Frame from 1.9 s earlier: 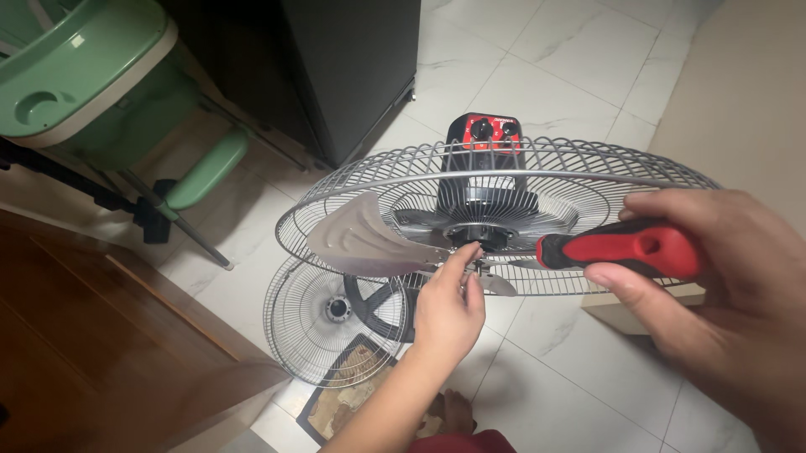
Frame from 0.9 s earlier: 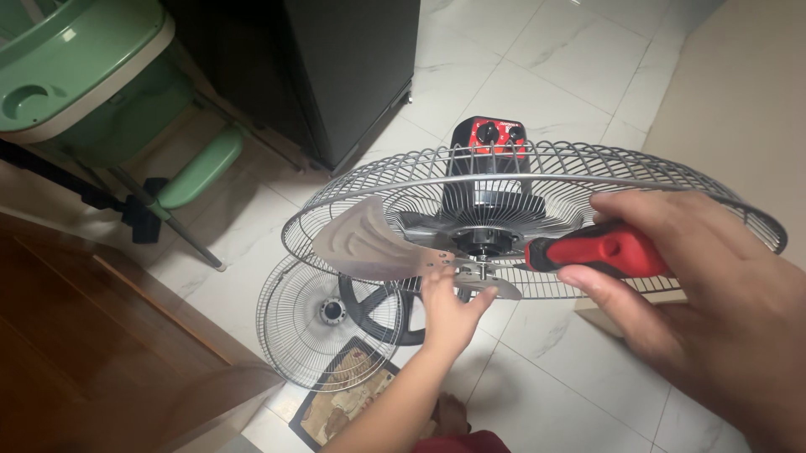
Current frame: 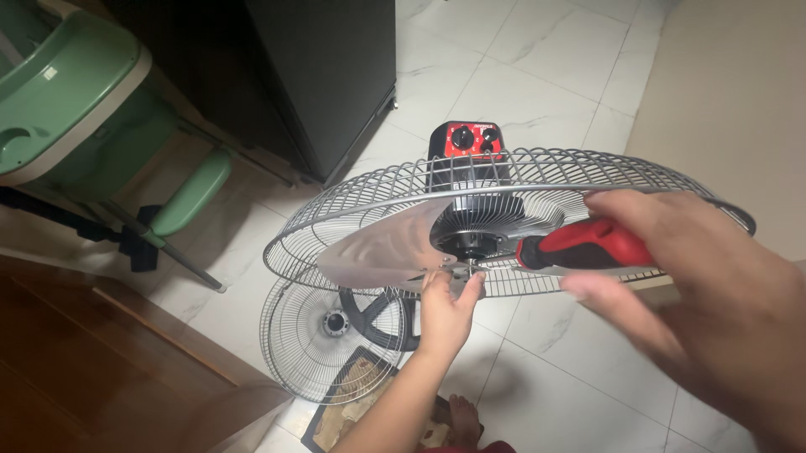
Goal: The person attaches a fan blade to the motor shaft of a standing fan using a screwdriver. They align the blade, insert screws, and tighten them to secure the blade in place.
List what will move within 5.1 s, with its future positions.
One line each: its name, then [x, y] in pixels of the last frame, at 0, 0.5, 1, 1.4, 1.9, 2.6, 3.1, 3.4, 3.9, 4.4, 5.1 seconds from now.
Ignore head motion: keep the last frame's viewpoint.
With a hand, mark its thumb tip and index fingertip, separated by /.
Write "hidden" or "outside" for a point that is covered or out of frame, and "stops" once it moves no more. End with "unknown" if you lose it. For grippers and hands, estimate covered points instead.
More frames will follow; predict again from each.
red and black screwdriver: [567, 249] [571, 252] [566, 252] [565, 252] [560, 258] [565, 258] [564, 261] [565, 261] [564, 259] [578, 249] [622, 249]
right hand: [568, 276]/[602, 200] [595, 292]/[615, 212] [609, 276]/[601, 225] [607, 268]/[627, 201] [581, 296]/[589, 228] [577, 281]/[616, 225] [603, 299]/[588, 233] [600, 292]/[601, 227] [578, 282]/[609, 230] [602, 269]/[617, 211] [662, 261]/[711, 175]

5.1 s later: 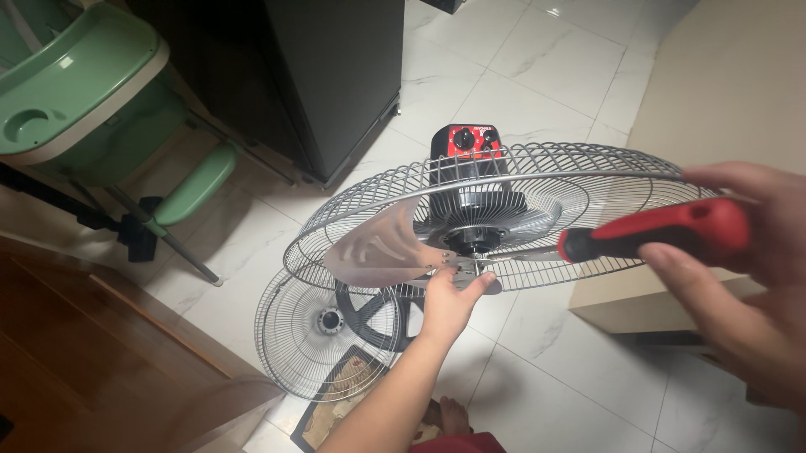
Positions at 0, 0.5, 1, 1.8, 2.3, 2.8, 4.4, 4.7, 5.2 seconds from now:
red and black screwdriver: [617, 239] [683, 261] [706, 302] [676, 399] outside outside [628, 259] [644, 276] outside
metal fan blade assembly: [436, 260] [437, 270] [438, 283] [443, 339] [477, 357] [511, 380] [466, 416] [472, 398] [504, 348]
left hand: [492, 276]/[476, 269] [486, 277]/[479, 278] [485, 288]/[477, 291] [484, 344]/[473, 339] [525, 377]/[515, 347] [560, 416]/[560, 408] [516, 452]/[502, 421] [519, 431]/[508, 403] [525, 383]/[516, 368]
right hand: [653, 250]/[698, 172] [755, 282]/[740, 256] [773, 295]/[746, 291] [623, 414]/[632, 372] outside outside [673, 249]/[660, 247] [721, 257]/[690, 241] outside

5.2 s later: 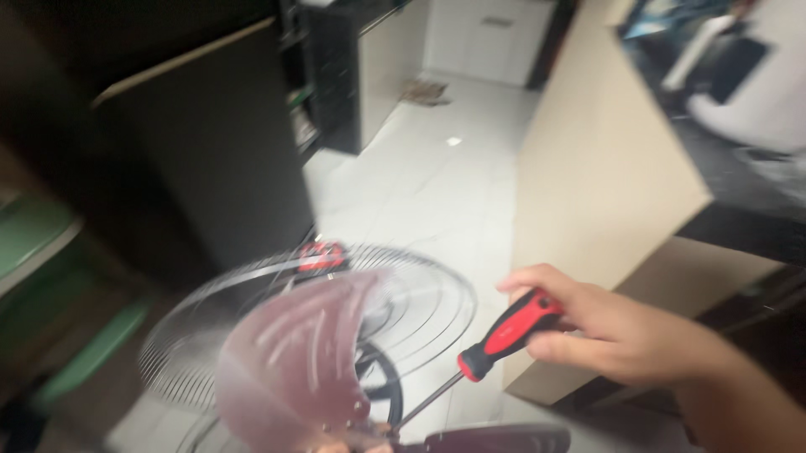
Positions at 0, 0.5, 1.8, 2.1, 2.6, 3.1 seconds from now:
red and black screwdriver: [489, 350] [564, 359] [616, 366] [541, 347] [432, 341] [437, 376]
metal fan blade assembly: [346, 415] hidden [422, 402] [381, 419] outside outside
right hand: [528, 346]/[502, 300] [615, 349]/[595, 307] [679, 358]/[678, 293] [581, 336]/[596, 272] [452, 326]/[463, 267] [426, 378]/[413, 360]

